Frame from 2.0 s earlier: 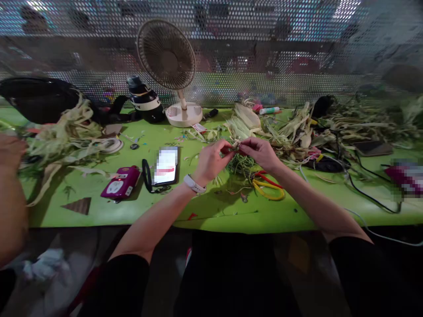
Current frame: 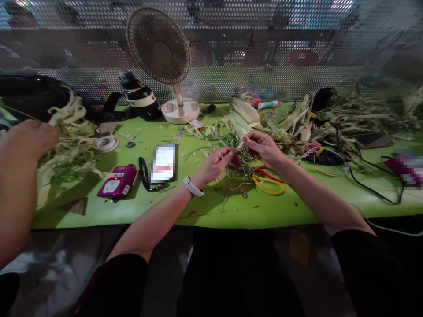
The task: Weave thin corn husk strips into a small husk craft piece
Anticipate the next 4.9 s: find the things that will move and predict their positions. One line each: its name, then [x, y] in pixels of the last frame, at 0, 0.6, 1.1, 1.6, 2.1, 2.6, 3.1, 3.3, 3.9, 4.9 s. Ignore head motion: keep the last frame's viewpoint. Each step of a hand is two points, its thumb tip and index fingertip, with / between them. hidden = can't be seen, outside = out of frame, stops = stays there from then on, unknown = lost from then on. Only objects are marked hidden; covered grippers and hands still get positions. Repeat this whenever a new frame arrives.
thin corn husk strip: [241, 146] [238, 148] [235, 146] [237, 152] [277, 160] hidden hidden hidden hidden hidden
wide pale corn husk: [238, 124] [238, 124] [238, 124] [238, 124] [238, 124] [240, 126] [223, 124] [212, 147] [216, 145] [237, 140]
left hand: [237, 153]/[238, 156] [234, 150]/[237, 152] [234, 152]/[236, 151] [240, 167]/[244, 170] [237, 193]/[243, 202] [241, 195]/[246, 198] [229, 141]/[238, 150] [225, 140]/[226, 142] [234, 149]/[231, 148] [236, 151]/[231, 160]
right hand: [243, 140]/[247, 144] [241, 144]/[243, 147] [239, 144]/[240, 146] [245, 138]/[247, 140] [268, 118]/[269, 119] [248, 137]/[251, 140] [240, 141]/[246, 141] [236, 149]/[242, 149] [232, 150]/[238, 153] [246, 140]/[246, 136]

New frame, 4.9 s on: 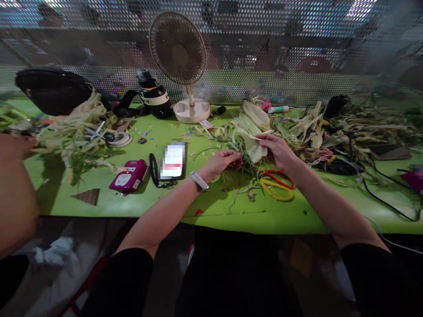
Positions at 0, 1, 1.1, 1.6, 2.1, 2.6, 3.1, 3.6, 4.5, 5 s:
thin corn husk strip: hidden hidden [278, 154] [248, 146] [251, 141] [253, 144] [244, 154] [234, 146] [245, 203] [257, 181]
wide pale corn husk: [251, 142] [249, 128] stops
left hand: [245, 153]/[240, 162] [250, 157]/[241, 165] [248, 155]/[240, 163] [249, 161]/[247, 158] [249, 154]/[248, 160] [244, 150]/[241, 153] [242, 147]/[236, 150] [232, 136]/[226, 142] [248, 179]/[240, 178] [241, 148]/[235, 147]
right hand: [256, 143]/[256, 139] [271, 145]/[270, 145] [266, 140]/[268, 138] [251, 142]/[251, 135] [248, 152]/[251, 151] [250, 150]/[252, 148] [246, 153]/[250, 150] [254, 143]/[257, 143] [274, 134]/[289, 144] [242, 159]/[249, 163]

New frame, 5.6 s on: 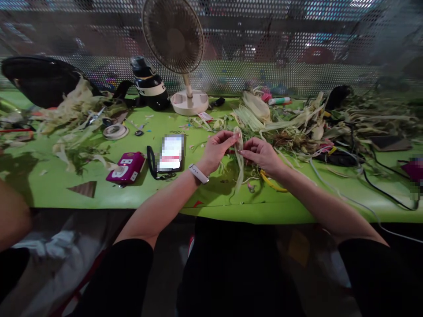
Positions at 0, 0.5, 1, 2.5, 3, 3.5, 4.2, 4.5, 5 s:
thin corn husk strip: [240, 160] [230, 164] [231, 170] [241, 145] [241, 147] [244, 147] [234, 147] [237, 138] [221, 157]
red and yellow scissors: [272, 180] [272, 180] [272, 180] [322, 161] [283, 159] [284, 156] [281, 169] stops
left hand: [241, 135]/[235, 139] [233, 126]/[228, 136] [254, 152]/[245, 155] [245, 140]/[240, 144] [249, 143]/[242, 147] [250, 145]/[243, 148] [243, 138]/[238, 142] [234, 128]/[229, 136] [222, 123]/[218, 134]
right hand: [237, 152]/[244, 150] [243, 199]/[240, 200] [243, 146]/[251, 152] [312, 166]/[310, 169] [276, 165]/[283, 164] [273, 161]/[287, 162] [239, 135]/[246, 139] [249, 129]/[253, 135] outside/[367, 87]

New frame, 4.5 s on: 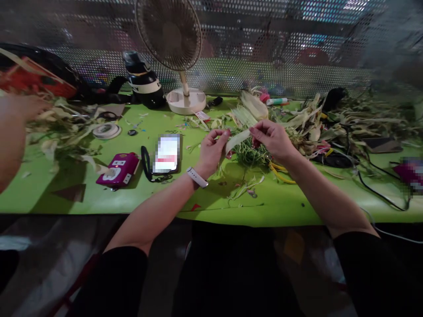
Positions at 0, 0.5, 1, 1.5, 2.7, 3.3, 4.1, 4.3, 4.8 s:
thin corn husk strip: [236, 140] [219, 158] [227, 165] [236, 162] [233, 162] [232, 163] [231, 158] stops
left hand: [233, 129]/[228, 137] [220, 124]/[216, 135] [238, 141]/[232, 149] [241, 131]/[243, 149] [244, 142]/[244, 142] [238, 134]/[237, 139] [239, 137]/[240, 134] [236, 136]/[237, 134] [239, 138]/[237, 141]
right hand: [248, 131]/[253, 137] outside/[367, 91] outside/[390, 88] [238, 149]/[242, 151] [241, 138]/[237, 141] [245, 141]/[235, 135] [240, 138]/[238, 138] [237, 142]/[236, 140] [239, 138]/[239, 140]

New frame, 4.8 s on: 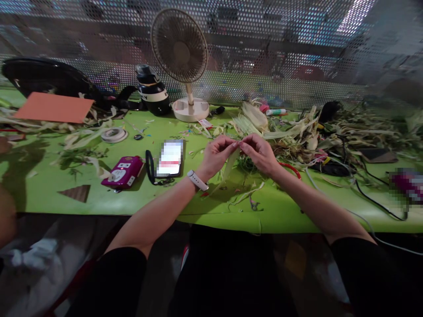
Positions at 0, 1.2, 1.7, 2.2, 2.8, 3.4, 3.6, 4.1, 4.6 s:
thin corn husk strip: [231, 162] [232, 162] [237, 152] [238, 149] [240, 146] [238, 147] stops

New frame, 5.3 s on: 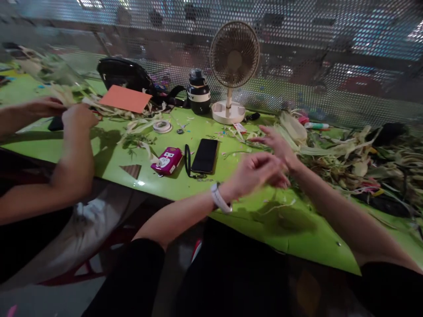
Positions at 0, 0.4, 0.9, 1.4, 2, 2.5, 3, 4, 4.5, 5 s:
thin corn husk strip: [282, 172] [283, 213] [277, 152] [267, 160] [269, 156] [269, 159] [270, 160] [272, 161] [269, 163] [271, 159]
left hand: [294, 160]/[286, 172] [292, 201]/[287, 210] [284, 147]/[276, 158] [275, 154]/[270, 162] [271, 152]/[266, 160] [274, 153]/[267, 162] [275, 155]/[270, 163] [277, 163]/[272, 166] [273, 160]/[270, 163] [275, 155]/[270, 161]
right hand: [259, 140]/[248, 130] [207, 167]/[203, 147] [295, 148]/[283, 154] [272, 158]/[267, 160] [276, 151]/[269, 147] [271, 161]/[264, 158] [273, 161]/[266, 160] [275, 162]/[269, 160] [273, 169]/[265, 161] [276, 159]/[266, 158]

